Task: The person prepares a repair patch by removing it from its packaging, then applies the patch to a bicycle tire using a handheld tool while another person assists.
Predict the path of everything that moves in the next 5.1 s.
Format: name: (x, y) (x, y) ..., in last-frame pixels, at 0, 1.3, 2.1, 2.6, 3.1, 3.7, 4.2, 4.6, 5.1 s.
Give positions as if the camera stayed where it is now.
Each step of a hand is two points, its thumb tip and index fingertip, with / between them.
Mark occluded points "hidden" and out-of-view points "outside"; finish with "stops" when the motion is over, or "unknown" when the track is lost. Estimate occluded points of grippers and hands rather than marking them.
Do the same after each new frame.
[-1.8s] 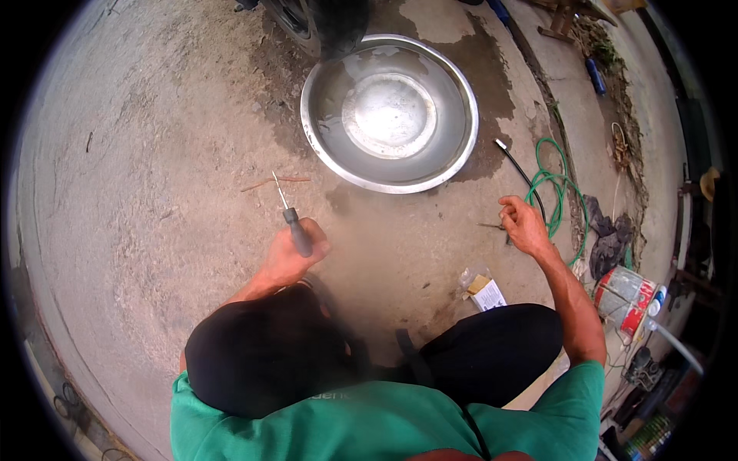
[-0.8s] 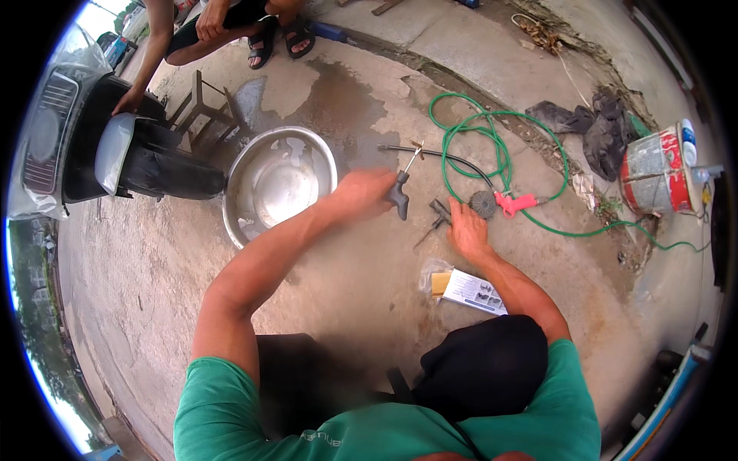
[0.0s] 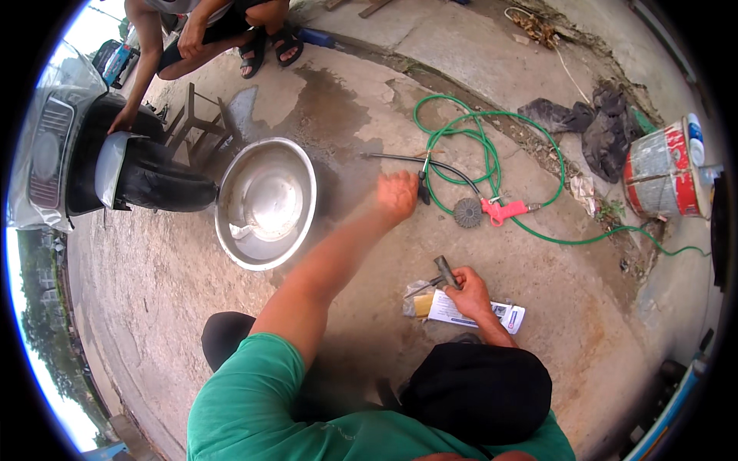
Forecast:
grey T-handle tire reamer: (444, 274) (364, 219) (172, 250) (147, 206) (157, 205) (155, 208) stops
left hand: (409, 188)/(408, 184) (248, 256)/(252, 249) (187, 263)/(194, 260) (164, 207)/(164, 194) (167, 195)/(170, 183) stops
right hand: (447, 289)/(453, 276) (376, 224)/(348, 214) (188, 260)/(192, 246) (155, 204)/(147, 191) (161, 205)/(152, 192) (162, 207)/(151, 195) (161, 209)/(149, 200) (165, 206)/(150, 201) (162, 201)/(148, 199)

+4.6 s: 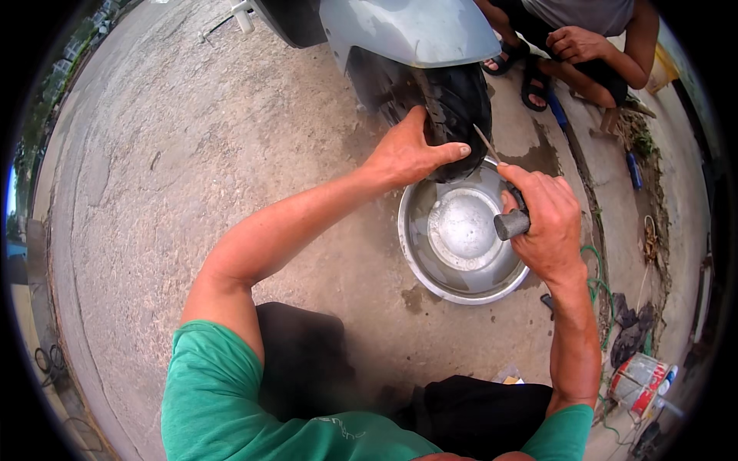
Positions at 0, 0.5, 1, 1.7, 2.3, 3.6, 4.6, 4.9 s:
grey T-handle tire reamer: (512, 211) (522, 209) (527, 202) (523, 192) (514, 203) (521, 203) (521, 181) (516, 190)
left hand: (464, 151)/(432, 117) (468, 150)/(433, 113) (472, 150)/(438, 110) (473, 157)/(435, 128) (414, 98)/(428, 106) (426, 100)/(442, 98) (418, 97)/(434, 90) (423, 98)/(441, 93)
right hand: (510, 197)/(508, 170) (522, 193)/(515, 168) (521, 186)/(514, 159) (507, 186)/(509, 160) (501, 197)/(505, 173) (511, 195)/(507, 166) (496, 173)/(499, 142) (493, 193)/(497, 160)

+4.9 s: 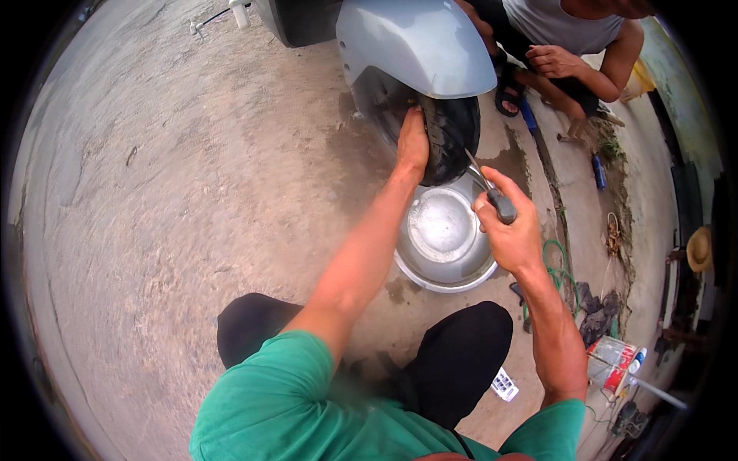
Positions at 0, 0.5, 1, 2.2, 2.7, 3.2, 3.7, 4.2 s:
grey T-handle tire reamer: (498, 199) (499, 204) (505, 219) (516, 209) (521, 207) stops
right hand: (480, 201)/(483, 173) (485, 206)/(485, 168) (513, 218)/(490, 176) (499, 199)/(496, 166) (528, 203)/(497, 158) (512, 206)/(499, 169) (506, 204)/(499, 175) (509, 200)/(494, 176)

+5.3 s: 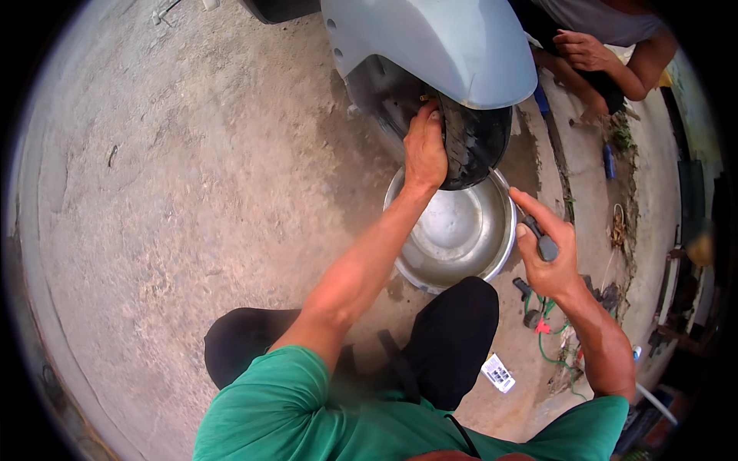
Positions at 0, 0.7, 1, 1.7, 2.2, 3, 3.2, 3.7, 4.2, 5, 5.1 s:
grey T-handle tire reamer: (537, 235) (516, 236) (514, 239) (510, 228) (507, 232) (507, 232) (498, 237) (512, 239) (513, 235) (499, 241) (506, 236)
left hand: (429, 115)/(434, 103) (414, 102)/(431, 96) (418, 100)/(439, 95) (414, 92)/(410, 81) (403, 71)/(409, 65) (401, 61)/(413, 61) (401, 66)/(414, 66) (403, 62)/(413, 63) (420, 98)/(409, 104) (422, 90)/(417, 93) (422, 89)/(419, 93)
right hand: (520, 228)/(515, 189) (500, 231)/(505, 195) (498, 236)/(507, 195) (504, 228)/(504, 185) (494, 234)/(502, 189) (502, 232)/(501, 193) (503, 236)/(493, 201) (504, 226)/(506, 196) (502, 229)/(507, 195) (487, 244)/(493, 208) (488, 237)/(497, 196)

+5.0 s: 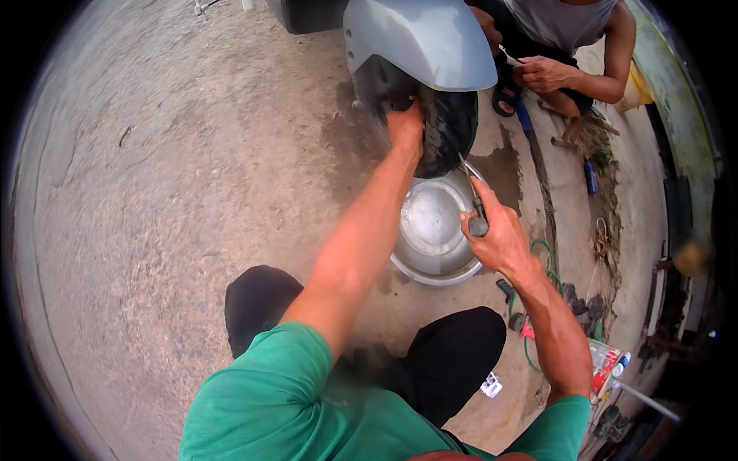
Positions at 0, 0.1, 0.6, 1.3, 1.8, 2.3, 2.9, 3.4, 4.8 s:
grey T-handle tire reamer: (477, 216) (483, 207) (485, 215) (491, 208) (497, 202) (493, 218) (499, 217) (492, 206) (510, 204)
right hand: (467, 217)/(472, 188) (467, 207)/(474, 174) (479, 220)/(478, 179) (477, 210)/(477, 171) (486, 199)/(468, 175) (485, 219)/(483, 176) (488, 224)/(485, 176) (487, 196)/(469, 170) (493, 212)/(483, 174)

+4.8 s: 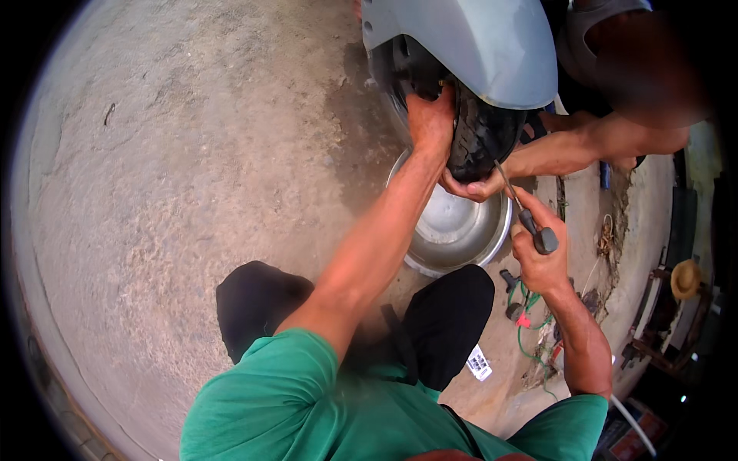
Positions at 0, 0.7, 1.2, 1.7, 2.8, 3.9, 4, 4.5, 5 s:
grey T-handle tire reamer: (536, 229) (514, 229) (522, 229) (513, 238) (515, 225) (518, 216) (523, 216) (524, 203) (500, 221)
right hand: (517, 234)/(512, 188) (505, 224)/(493, 185) (516, 233)/(514, 180) (528, 236)/(514, 178) (497, 222)/(488, 181) (506, 219)/(507, 172) (505, 217)/(503, 176) (512, 211)/(496, 174) (497, 225)/(502, 166)

